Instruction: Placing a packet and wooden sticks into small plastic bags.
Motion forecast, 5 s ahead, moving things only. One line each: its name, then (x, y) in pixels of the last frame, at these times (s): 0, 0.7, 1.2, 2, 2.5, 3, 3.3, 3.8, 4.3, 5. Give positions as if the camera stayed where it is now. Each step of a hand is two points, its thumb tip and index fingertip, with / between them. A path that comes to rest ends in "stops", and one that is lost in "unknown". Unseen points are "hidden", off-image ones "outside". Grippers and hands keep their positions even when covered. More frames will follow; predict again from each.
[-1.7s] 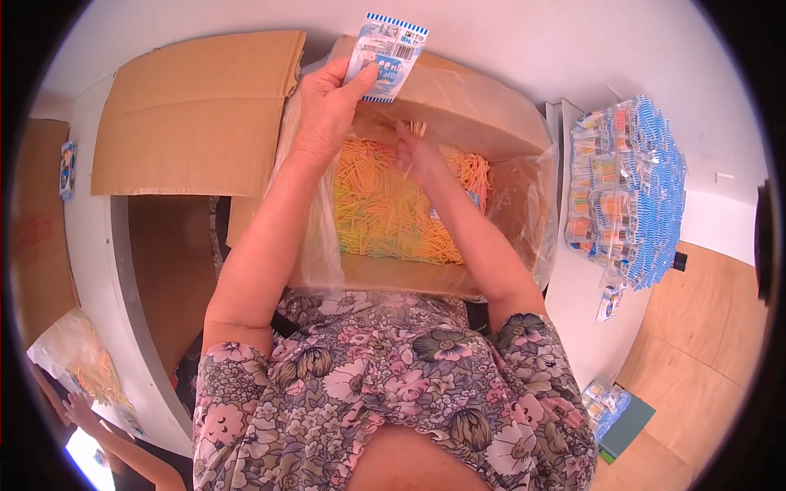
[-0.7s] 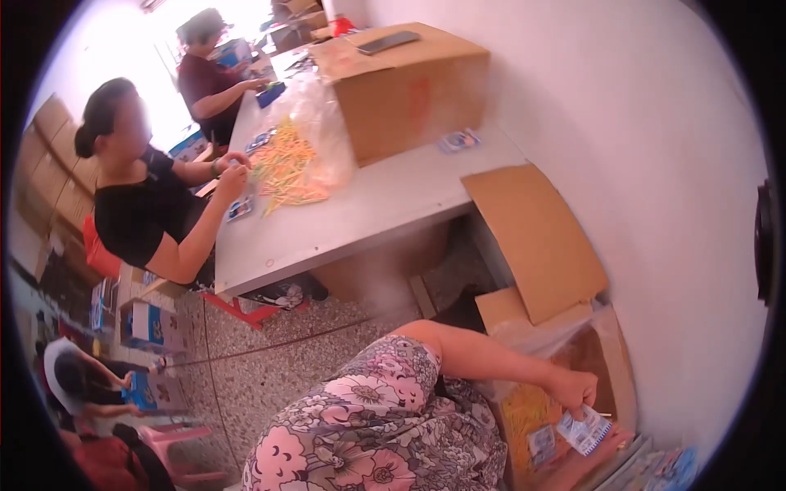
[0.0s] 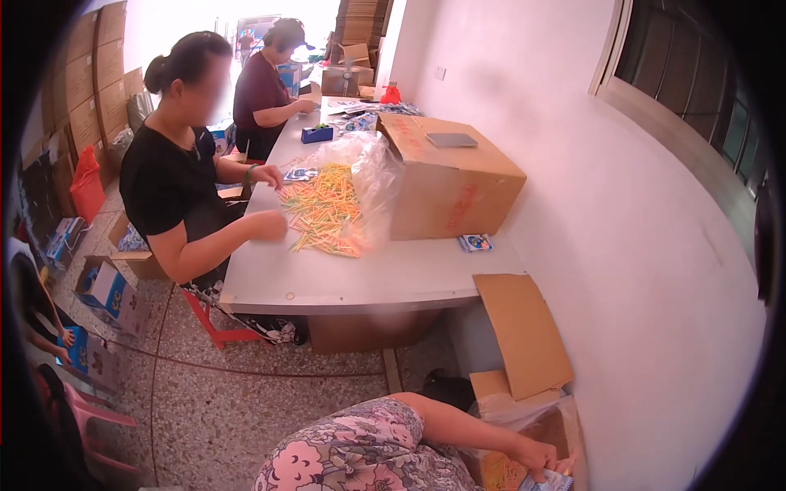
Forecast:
blue and white plastic bag: (548, 482) outside outside outside outside outside stops
left hand: (537, 483)/(534, 478) (524, 490)/(526, 483) outside (542, 490)/outside outside outside outside outside outside outside
right hand: (546, 464)/(551, 459) (550, 469)/(555, 472) outside outside outside outside outside outside outside outside

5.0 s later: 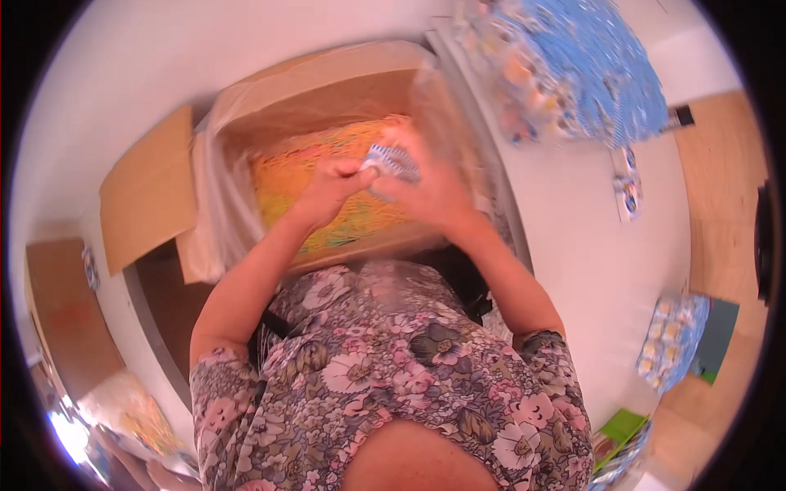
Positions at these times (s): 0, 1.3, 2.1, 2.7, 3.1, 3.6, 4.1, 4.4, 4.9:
blue and white plastic bag: (391, 164) (412, 172) (405, 162) (417, 169) (575, 212) (621, 195) stops
blue and white plastic bag: hidden hidden hidden hidden (403, 167) (389, 169) (399, 145) (337, 131) (238, 114)
left hand: (372, 178)/(378, 177) (398, 175)/(411, 168) (393, 157)/(406, 152) (398, 169)/(407, 170) (380, 163)/(381, 167) (380, 165)/(377, 151) (387, 151)/(389, 146) (322, 142)/(332, 138) (224, 119)/(232, 111)
right hand: (391, 166)/(390, 141) (435, 176)/(429, 163) (426, 165)/(426, 163) (438, 162)/(441, 149) (592, 207)/(600, 193) (620, 195)/(635, 187) (505, 189)/(511, 171) (349, 143)/(355, 140) (275, 227)/(273, 222)

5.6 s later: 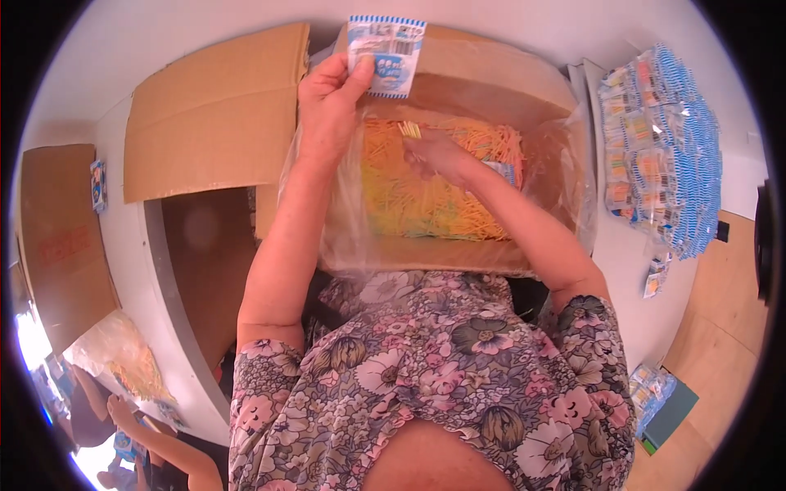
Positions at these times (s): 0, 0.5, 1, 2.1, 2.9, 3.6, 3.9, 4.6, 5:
blue and white plastic bag: (384, 56) (435, 118) (492, 204) (511, 182) (512, 192) (511, 191) (509, 195) (506, 177) (511, 184)
bunch of yellow sticks: (410, 131) (483, 91) (510, 146) (565, 203) (571, 216) (551, 187) (542, 188) (544, 179) (516, 179)
left hand: (370, 59)/(382, 56) (418, 115)/(426, 114) (479, 200)/(485, 194) (491, 182)/(495, 179) (493, 195)/(497, 188) (494, 195)/(496, 190) (493, 199)/(495, 194) (493, 187)/(498, 179) (492, 187)/(499, 183)
right hand: (401, 142)/(400, 150) (469, 85)/(454, 89) (512, 132)/(487, 133) (568, 167)/(569, 182) (564, 180)/(564, 195) (555, 148)/(556, 169) (545, 150)/(554, 167) (566, 153)/(559, 168) (547, 182)/(555, 174)

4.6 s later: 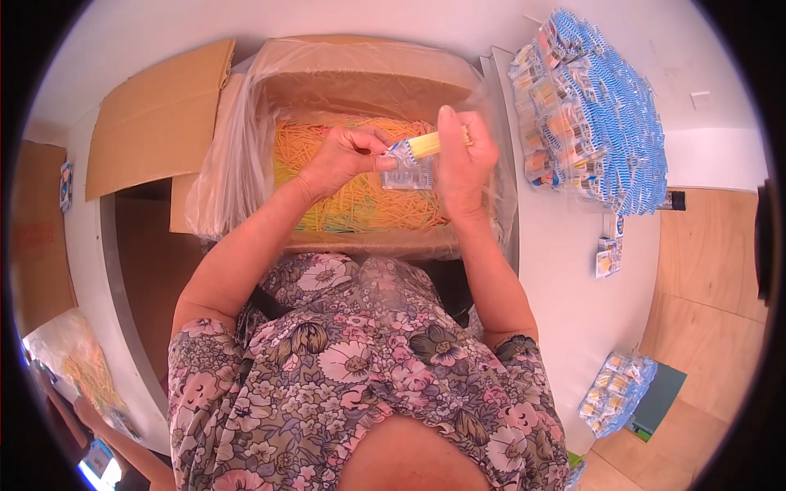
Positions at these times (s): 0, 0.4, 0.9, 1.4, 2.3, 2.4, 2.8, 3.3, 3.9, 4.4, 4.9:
blue and white plastic bag: (400, 155) (408, 162) (573, 248) (601, 256) stops
bunch of yellow sticks: (429, 144) (414, 157) hidden hidden hidden hidden hidden hidden hidden hidden hidden
blue and white plastic bag: (407, 178) (407, 178) (407, 178) (407, 178) (441, 165) (447, 162) (315, 77) (296, 68) (288, 65) (289, 66) (368, 154)
bunch of yellow sticks: hidden hidden hidden hidden hidden hidden hidden hidden (307, 161) (317, 120) (361, 115)
left hand: (389, 166)/(394, 158) (390, 167)/(397, 163) (344, 159)/(351, 145) (357, 159)/(355, 147) (425, 174)/(434, 165) (427, 169)/(438, 161) (302, 93)/(306, 90) (288, 84)/(292, 79) (281, 81)/(287, 76) (282, 82)/(289, 76) (349, 161)/(360, 151)
right hand: (446, 114)/(444, 132) (430, 144)/(440, 137) (576, 246)/(582, 236) (609, 256)/(619, 252) (497, 217)/(509, 199) (462, 181)/(473, 163) (320, 153)/(320, 151) (262, 178)/(254, 187) (308, 173)/(308, 172) (304, 114)/(297, 119) (334, 129)/(340, 97)

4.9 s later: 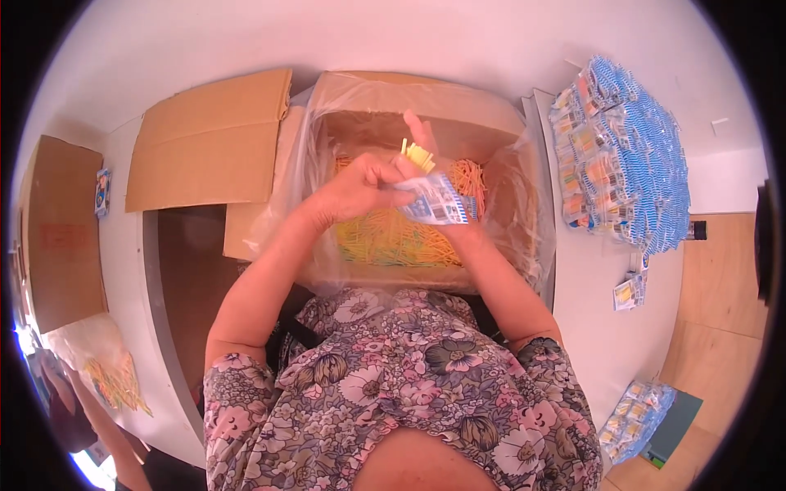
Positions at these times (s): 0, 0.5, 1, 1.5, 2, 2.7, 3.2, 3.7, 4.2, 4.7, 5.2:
blue and white plastic bag: (431, 200) (456, 236) (450, 233) (452, 229) (444, 206) (437, 199) (429, 192) (430, 203) (431, 205) (425, 215) (438, 207)
bunch of yellow sticks: (418, 157) (444, 190) (445, 188) (450, 190) (488, 203) (467, 228) (474, 241) (480, 221) (473, 237) (453, 249) (467, 204)
left hand: (410, 203)/(420, 194) (433, 221)/(438, 218) (431, 220)/(436, 219) (431, 221)/(436, 218) (422, 203)/(426, 199) (423, 201)/(429, 201) (418, 195)/(424, 191) (419, 200)/(423, 197) (417, 197)/(419, 196) (416, 208)/(421, 203) (421, 210)/(423, 202)
right hand: (392, 169)/(398, 138) (432, 195)/(446, 181) (442, 185)/(449, 189) (458, 183)/(459, 186) (497, 166)/(494, 180) (459, 207)/(454, 196) (459, 231)/(468, 235) (461, 211)/(472, 217) (451, 226)/(451, 224) (440, 232)/(436, 226) (461, 171)/(467, 188)

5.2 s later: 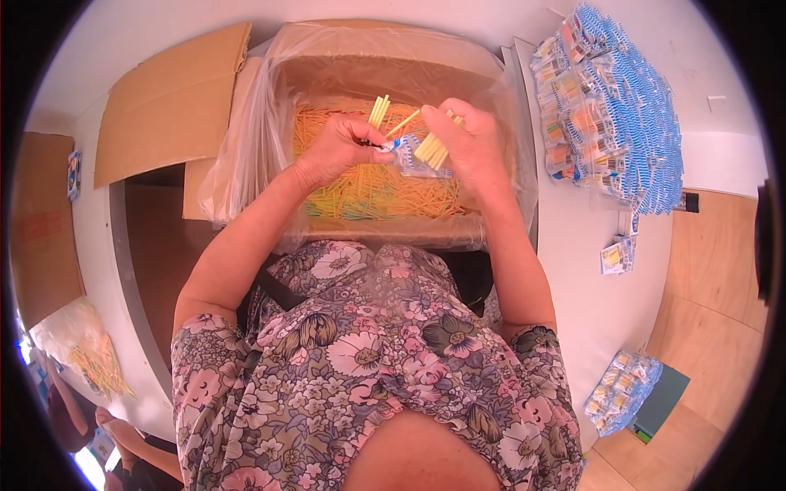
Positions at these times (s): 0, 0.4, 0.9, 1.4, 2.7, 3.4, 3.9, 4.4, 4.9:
blue and white plastic bag: (403, 151) (401, 139) (399, 136) (415, 176) (424, 153) (611, 256) stops
bunch of yellow sticks: (435, 146) (412, 124) (412, 128) (428, 180) hidden hidden hidden hidden hidden
small bunch of yellow sticks: (379, 113) (378, 108) (375, 107) (396, 130) (392, 115) hidden hidden hidden hidden
blue and white plastic bag: (427, 168) (427, 168) (427, 168) (427, 168) (427, 168) (427, 168) (427, 168) (429, 159) (469, 154)
left hand: (387, 157)/(389, 149) (386, 150)/(392, 142) (385, 145)/(392, 137) (395, 170)/(403, 165) (394, 155)/(402, 152) (415, 140)/(421, 111) (355, 154)/(352, 143) (417, 160)/(420, 145) (454, 156)/(459, 153)
right hand: (427, 110)/(435, 129) (412, 105)/(417, 118) (448, 110)/(433, 105) (402, 141)/(401, 138) (434, 162)/(438, 134) (617, 258)/(630, 254) (590, 264)/(595, 255) (570, 258)/(573, 248) (501, 179)/(518, 159)

